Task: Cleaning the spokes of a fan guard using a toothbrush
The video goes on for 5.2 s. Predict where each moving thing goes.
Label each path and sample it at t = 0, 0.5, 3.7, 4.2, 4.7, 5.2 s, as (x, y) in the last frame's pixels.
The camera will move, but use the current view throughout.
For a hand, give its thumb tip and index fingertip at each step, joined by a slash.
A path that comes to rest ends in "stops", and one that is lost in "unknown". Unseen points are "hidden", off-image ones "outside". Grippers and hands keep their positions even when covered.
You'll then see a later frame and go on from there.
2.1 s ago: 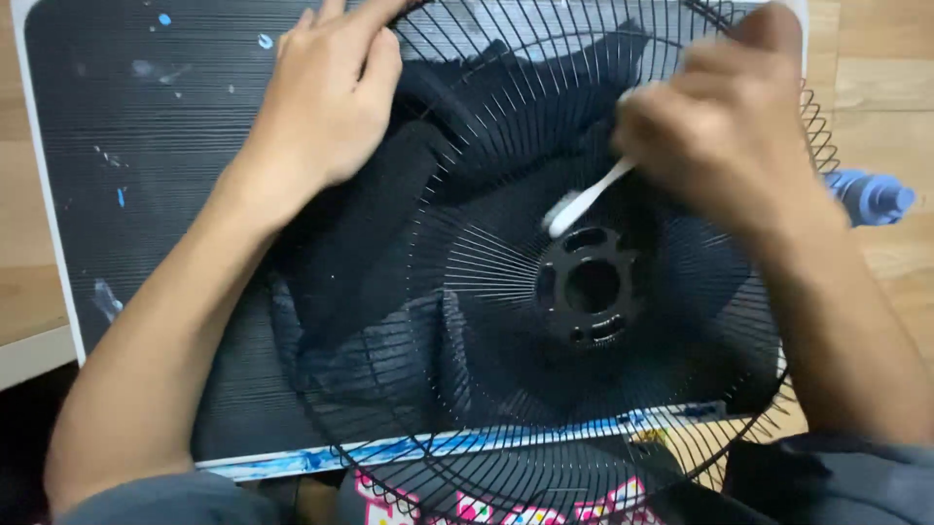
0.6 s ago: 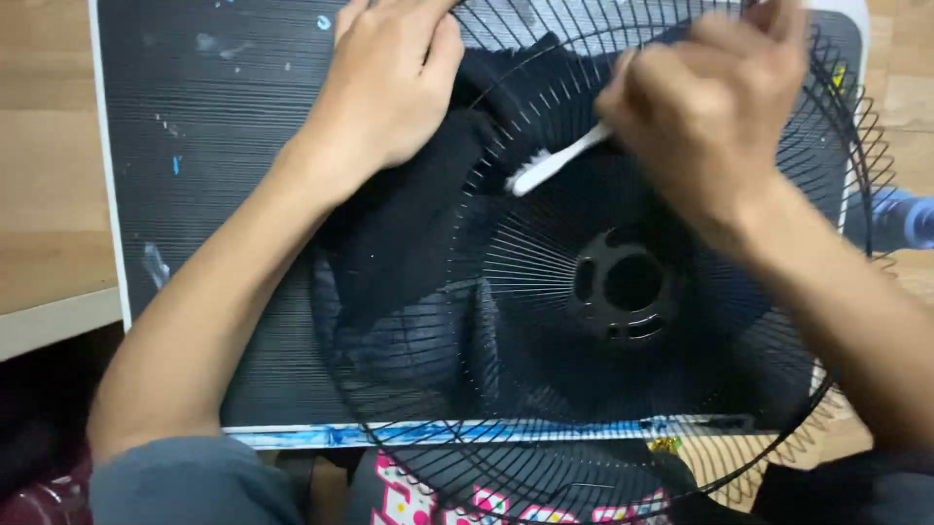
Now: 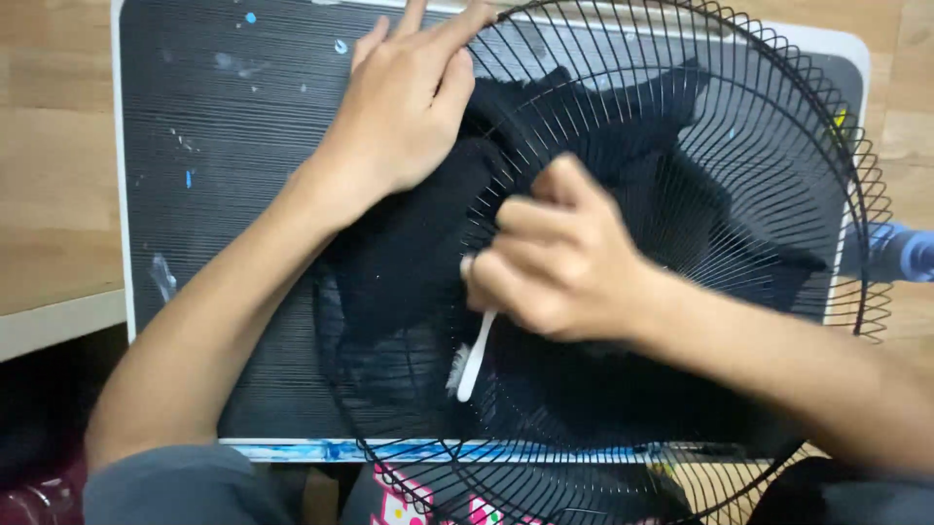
white toothbrush: (480, 344) (435, 313) (427, 332) (480, 324) (502, 185) (504, 141)
right hand: (496, 197)/(524, 226) (478, 171)/(508, 202) (469, 437)/(509, 402) (464, 281)/(521, 312) (524, 150)/(543, 194) (579, 105)/(590, 135)

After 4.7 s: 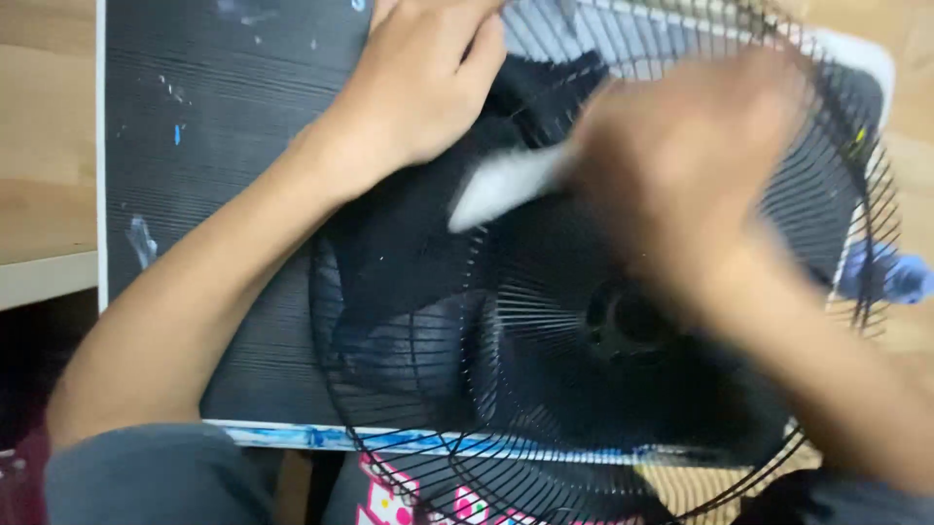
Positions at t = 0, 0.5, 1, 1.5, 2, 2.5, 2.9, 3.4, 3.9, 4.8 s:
white toothbrush: (528, 175) (534, 127) (614, 86) (635, 83) (614, 115) (589, 189) (685, 147) (667, 226) (627, 268) (581, 227)
black wire fan guard: (613, 277) (616, 281) (620, 276) (626, 275) (628, 273) (626, 280) (634, 284) (617, 287) (619, 297) (615, 301)
left hand: (485, 19)/(516, 13) (487, 26)/outside (485, 20)/outside (483, 24)/outside (489, 23)/outside (490, 22)/outside (492, 21)/outside (483, 18)/(514, 1) (488, 19)/outside (490, 21)/outside
right hand: (557, 139)/(571, 188) (620, 97)/(626, 130) (731, 64)/(720, 103) (754, 56)/(718, 112) (708, 74)/(698, 134) (643, 96)/(660, 144) (736, 81)/(726, 131) (726, 194)/(716, 229) (731, 200)/(735, 257) (720, 161)/(711, 215)

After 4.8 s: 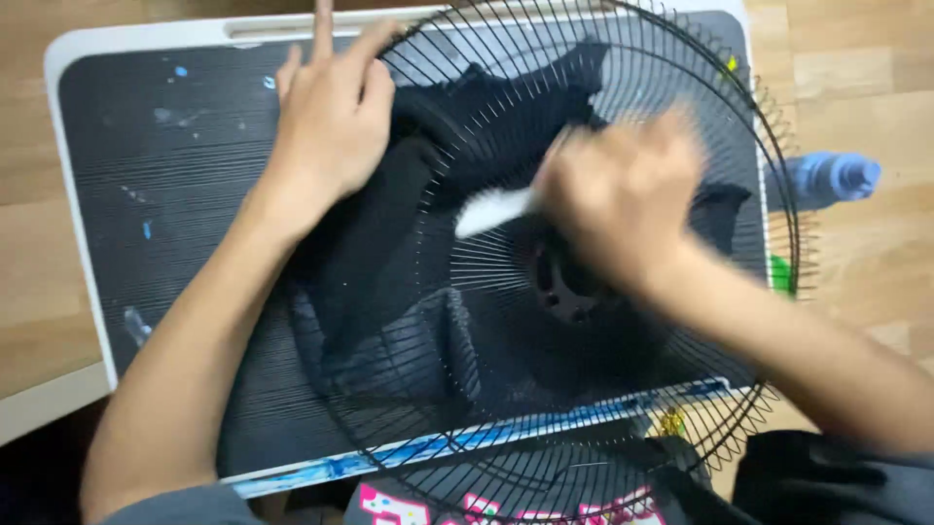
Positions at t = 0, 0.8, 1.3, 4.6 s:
white toothbrush: (511, 204) (559, 77) (555, 60) (758, 293)
black wire fan guard: (562, 260) (569, 240) (568, 243) hidden
right hand: (601, 114)/(611, 160) (610, 21)/(619, 64) (627, 23)/(621, 63) (749, 300)/(747, 301)

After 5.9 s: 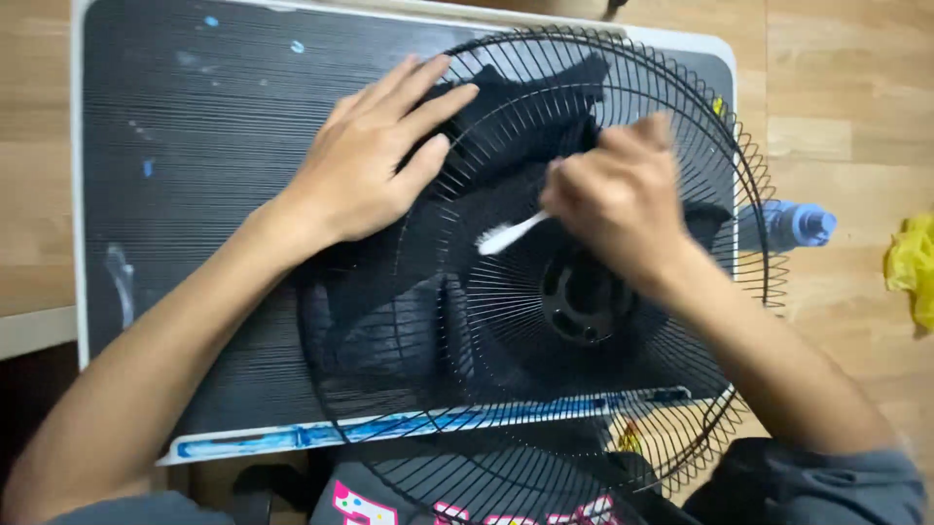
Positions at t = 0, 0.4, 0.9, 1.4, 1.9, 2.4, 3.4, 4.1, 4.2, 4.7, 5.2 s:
white toothbrush: (525, 226) (536, 226) (513, 200) (466, 202) (460, 206) (435, 240) (479, 190) (545, 227) (573, 180) (534, 261) (526, 250)
black wire fan guard: (558, 281) (551, 276) (569, 265) (563, 252) (557, 248) (542, 254) (552, 261) (562, 268) (561, 261) (558, 255) (561, 244)
left hand: (446, 145)/(476, 93) (440, 150)/(468, 94) (432, 145)/(461, 89) (421, 118)/(452, 85) (410, 120)/(450, 85) (398, 120)/(447, 86) (406, 124)/(452, 87) (421, 128)/(461, 93) (422, 128)/(461, 92) (428, 129)/(461, 91) (431, 126)/(460, 86)
right hand: (595, 143)/(605, 179) (656, 144)/(642, 175) (582, 107)/(589, 149) (538, 103)/(548, 153) (526, 112)/(541, 160) (482, 147)/(511, 195) (546, 109)/(558, 152) (593, 158)/(609, 198) (624, 138)/(633, 174) (590, 178)/(602, 211) (594, 174)/(606, 209)

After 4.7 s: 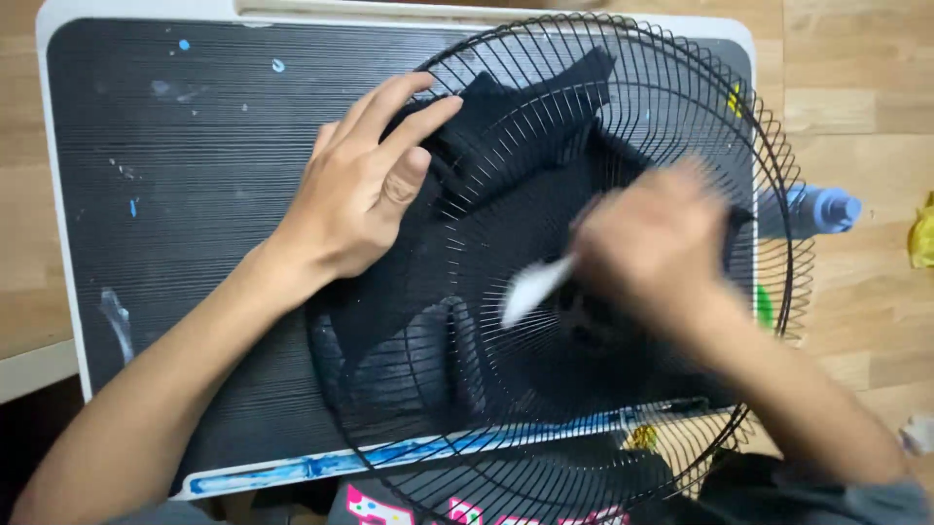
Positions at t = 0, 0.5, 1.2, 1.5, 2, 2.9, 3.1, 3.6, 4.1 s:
white toothbrush: (547, 279) (538, 267) (621, 207) (553, 328) (570, 210) (535, 150) (541, 115) (523, 146) (505, 137)
black wire fan guard: (575, 283) (577, 270) (584, 279) (583, 286) (594, 290) (594, 295) (594, 292) (589, 296) (594, 289)
right hand: (605, 188)/(619, 222) (609, 183)/(623, 220) (687, 134)/(703, 178) (596, 219)/(617, 245) (690, 150)/(677, 180) (645, 88)/(634, 119) (639, 59)/(641, 98) (622, 86)/(621, 121) (577, 94)/(595, 127)

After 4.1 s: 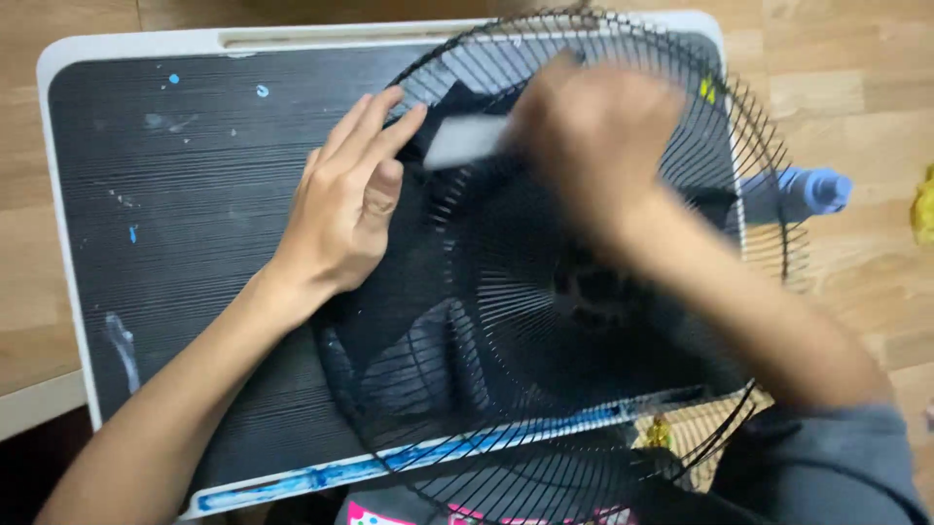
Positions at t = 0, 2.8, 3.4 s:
white toothbrush: (482, 137) hidden (465, 149)

